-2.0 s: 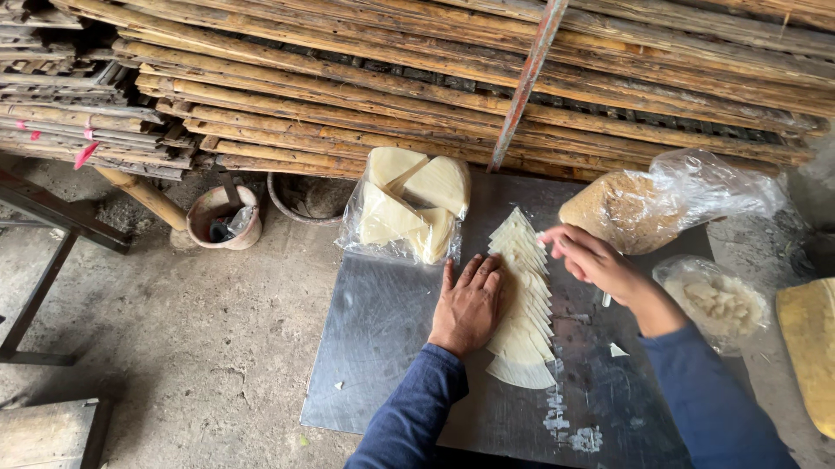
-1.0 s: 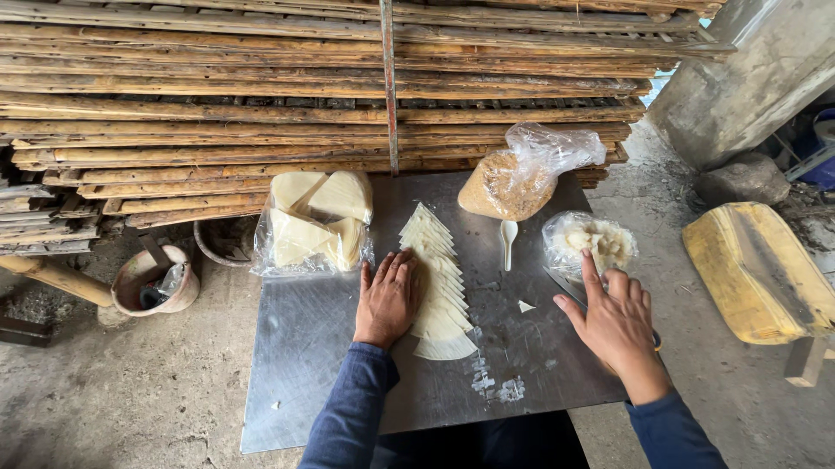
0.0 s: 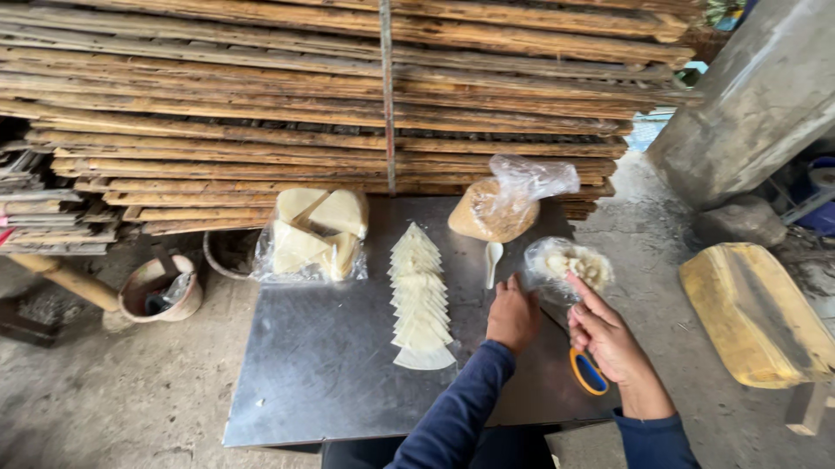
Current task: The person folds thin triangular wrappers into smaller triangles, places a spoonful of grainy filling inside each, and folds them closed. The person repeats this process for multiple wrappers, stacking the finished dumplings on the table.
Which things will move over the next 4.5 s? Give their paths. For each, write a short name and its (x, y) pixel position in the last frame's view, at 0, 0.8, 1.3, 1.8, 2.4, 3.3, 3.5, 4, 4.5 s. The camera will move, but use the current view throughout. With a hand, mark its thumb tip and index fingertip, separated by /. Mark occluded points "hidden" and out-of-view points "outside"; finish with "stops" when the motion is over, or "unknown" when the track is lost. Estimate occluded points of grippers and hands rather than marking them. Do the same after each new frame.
left hand: (536, 290)/(515, 272) (529, 281)/(532, 280) (536, 280)/(540, 277) (524, 274)/(531, 273) (463, 302)/(478, 292) (452, 307)/(488, 299) (453, 301)/(490, 292) (468, 311)/(474, 303) (462, 149)/(456, 155)
right hand: (577, 311)/(569, 279) (543, 296)/(561, 252) (553, 311)/(556, 270) (551, 333)/(545, 292) (563, 350)/(556, 315) (543, 325)/(543, 317) (531, 334)/(530, 316) (588, 256)/(588, 248) (572, 151)/(578, 159)

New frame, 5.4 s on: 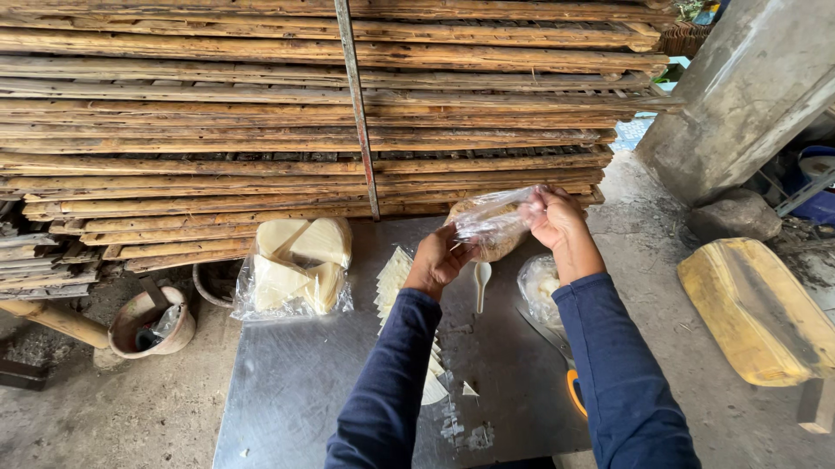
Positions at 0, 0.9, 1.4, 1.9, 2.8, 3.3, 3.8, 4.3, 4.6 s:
clear plastic bag of brown grainy filling: (492, 224) (487, 229) (480, 229) stops
thin triangular wrapper: (433, 390) (433, 390) (433, 390) (433, 390) (433, 390) (433, 390) (433, 390) (433, 390) (408, 389)
left hand: (450, 224)/(465, 225) (432, 203)/(448, 209) (426, 212)/(431, 217) (416, 219)/(407, 218) (397, 402)/(383, 388) (394, 391)/(381, 385) (392, 391)/(386, 386) (392, 395)/(382, 385) (395, 385)/(387, 383)
right hand: (537, 185)/(536, 187) (518, 195)/(517, 201) (509, 192)/(520, 195) (503, 214)/(515, 175) (488, 390)/(489, 386) unknown

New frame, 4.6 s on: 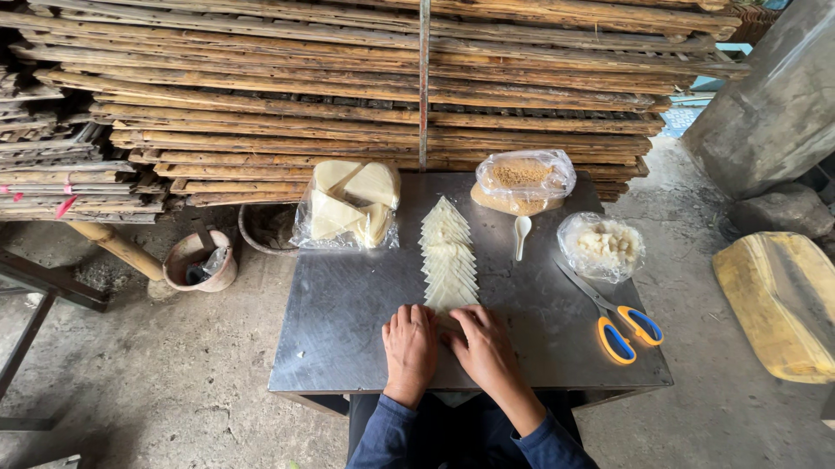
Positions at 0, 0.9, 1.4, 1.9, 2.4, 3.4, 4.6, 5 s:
white plastic spoon: (521, 234) (521, 234) (521, 234) (521, 234) (521, 234) (547, 197) (542, 185) (500, 298)
thin triangular wrapper: (449, 318) (494, 288) (464, 326) (460, 333) (461, 339) stops
left hand: (434, 318)/(427, 316) (443, 321)/(435, 306) (443, 334)/(437, 323) (436, 349)/(433, 341) (440, 346)/(431, 328) (441, 348)/(433, 337) stops
right hand: (450, 334)/(452, 311) (510, 276)/(508, 275) (475, 346)/(467, 331) (469, 346)/(471, 334) (457, 364)/(457, 350) (554, 207)/(556, 200) (573, 192)/(570, 193) (539, 299)/(533, 296)

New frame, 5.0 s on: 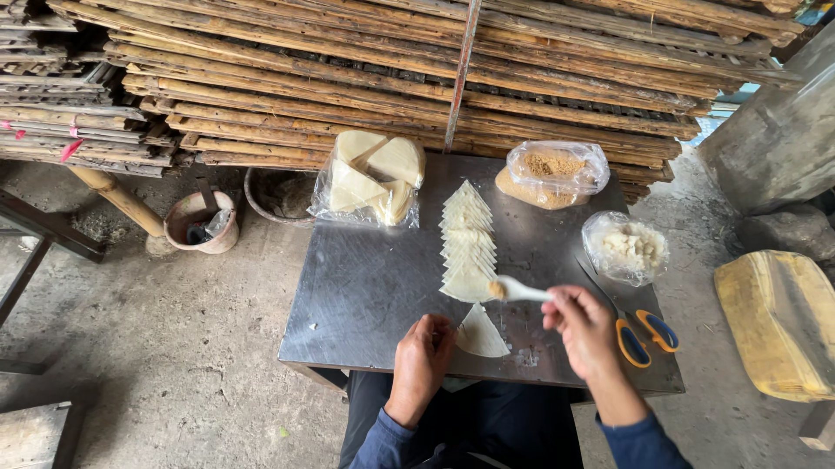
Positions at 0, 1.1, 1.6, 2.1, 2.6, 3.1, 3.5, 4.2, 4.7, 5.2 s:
white plastic spoon: (519, 290) (498, 338) (558, 253) (523, 274) (590, 164) (564, 168) stops
left hand: (452, 333)/(445, 322) (452, 332)/(445, 323) (452, 330)/(447, 324) (453, 330)/(449, 323) (453, 331)/(451, 325) (451, 331)/(449, 325) (455, 334)/(455, 321) (465, 343)/(459, 323) (461, 341)/(464, 326) (467, 342)/(468, 326)
right hand: (560, 296)/(553, 293) (526, 367)/(522, 349) (585, 287)/(585, 271) (547, 310)/(547, 297) (615, 198)/(611, 188) (576, 209)/(582, 177) (512, 361)/(514, 347) (505, 353)/(506, 345) (501, 348)/(501, 342) (495, 343)/(493, 332)

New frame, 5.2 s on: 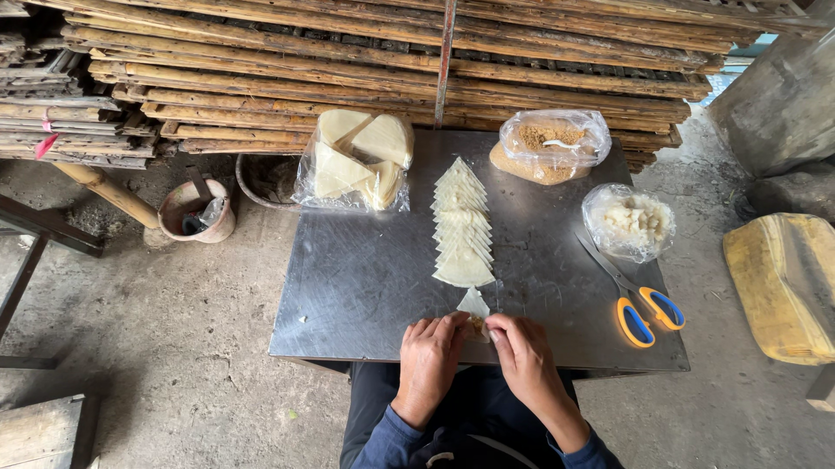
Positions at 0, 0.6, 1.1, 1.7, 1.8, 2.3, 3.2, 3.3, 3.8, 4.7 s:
left hand: (465, 331)/(465, 315) (469, 336)/(471, 322) (471, 339)/(471, 326) (469, 332)/(472, 318) (468, 325)/(472, 314) (469, 315)/(471, 305) (459, 315)/(459, 306) (464, 324)/(463, 312) stops
right hand: (494, 331)/(491, 321) (481, 339)/(480, 325) (484, 341)/(480, 325) (487, 327)/(485, 315) (487, 324)/(485, 313) (485, 317)/(484, 306) (477, 326)/(475, 314) (478, 325)/(475, 313) (491, 316)/(491, 304) (489, 320)/(494, 313)

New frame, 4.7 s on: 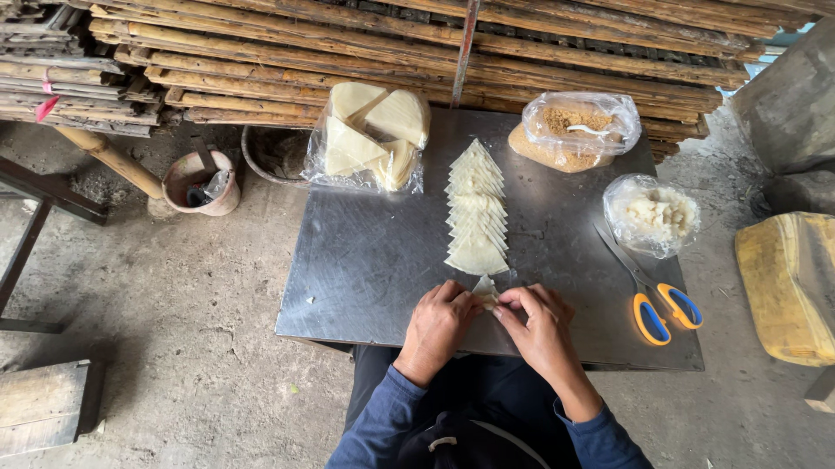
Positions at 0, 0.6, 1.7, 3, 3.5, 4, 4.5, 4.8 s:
left hand: (480, 309)/(474, 300) (481, 307)/(476, 298) (478, 298)/(473, 291) (480, 291)/(477, 283) (478, 295)/(476, 289) stops
right hand: (499, 308)/(504, 301) (496, 303)/(496, 297) (488, 304)/(491, 298) (490, 293)/(491, 284) (494, 301)/(495, 292) (485, 319)/(490, 286) (488, 304)/(489, 278) (487, 300)/(490, 283)

